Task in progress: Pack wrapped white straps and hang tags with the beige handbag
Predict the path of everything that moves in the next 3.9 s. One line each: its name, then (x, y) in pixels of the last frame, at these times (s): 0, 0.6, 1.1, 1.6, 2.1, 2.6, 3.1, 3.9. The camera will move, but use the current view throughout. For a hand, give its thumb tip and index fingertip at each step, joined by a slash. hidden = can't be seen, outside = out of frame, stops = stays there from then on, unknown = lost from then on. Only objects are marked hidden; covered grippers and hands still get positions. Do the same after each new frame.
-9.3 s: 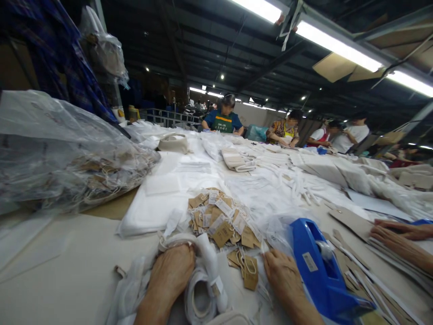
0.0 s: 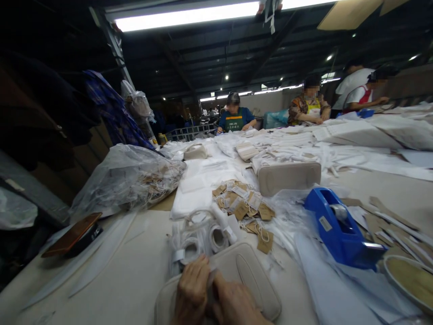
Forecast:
beige handbag with wrapped straps: (216, 275) (213, 287) (211, 279) (210, 279) (206, 280) (203, 275) (203, 274) (202, 270)
translucent white wrapping strip: (211, 271) outside (243, 311) (233, 297) (220, 312) outside outside outside
left hand: (198, 274)/(211, 266) outside/(213, 267) outside/(216, 274) (207, 313)/(215, 264) (203, 310)/(212, 264) (199, 304)/(210, 256) (197, 291)/(209, 251) (197, 298)/(206, 250)
right hand: (219, 305)/(213, 285) outside/(258, 315) outside/(245, 290) outside outside (210, 312)/(211, 281) outside/(213, 303) (229, 286)/(222, 283)

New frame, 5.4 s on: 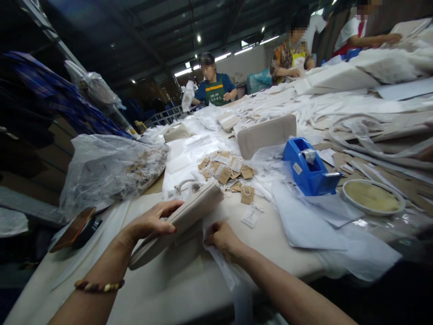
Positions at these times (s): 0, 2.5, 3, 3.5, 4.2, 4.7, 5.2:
beige handbag with wrapped straps: (183, 218) (199, 234) (195, 231) (190, 228) (191, 229) (192, 231) (196, 233)
translucent white wrapping strip: (227, 266) (193, 213) (185, 208) (176, 202) (156, 180) (182, 221) (191, 228)
left hand: (172, 228)/(189, 208) (205, 248)/(204, 226) unknown
right hand: (201, 238)/(203, 239) (200, 215)/(196, 222) (195, 210)/(188, 214) (181, 200)/(174, 207) (153, 170)/(150, 175) (194, 242)/(184, 243) (202, 259)/(198, 263)

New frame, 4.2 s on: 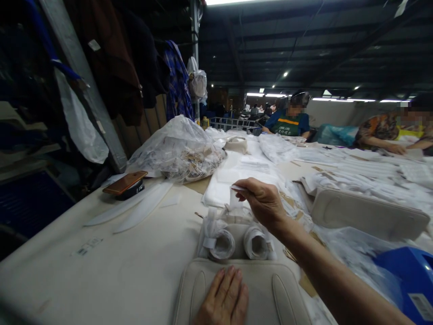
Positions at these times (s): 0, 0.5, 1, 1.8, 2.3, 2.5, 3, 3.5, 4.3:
beige handbag with wrapped straps: (237, 280) (241, 287) (243, 292) (243, 299) (242, 295) (246, 294) stops
translucent white wrapping strip: (236, 200) (241, 270) (242, 284) (243, 300) (244, 301) (247, 296) (248, 295) (247, 300) (247, 297)
left hand: (238, 300)/(246, 289) (235, 308)/(245, 292) outside/(245, 289) outside/(251, 318) outside/(252, 317) outside/(254, 316) outside/(250, 320) outside outside
right hand: (239, 187)/(232, 190) outside/(239, 310) outside outside (266, 268)/(269, 265) (273, 274)/(277, 273) (276, 274)/(280, 282) outside/(246, 315) outside

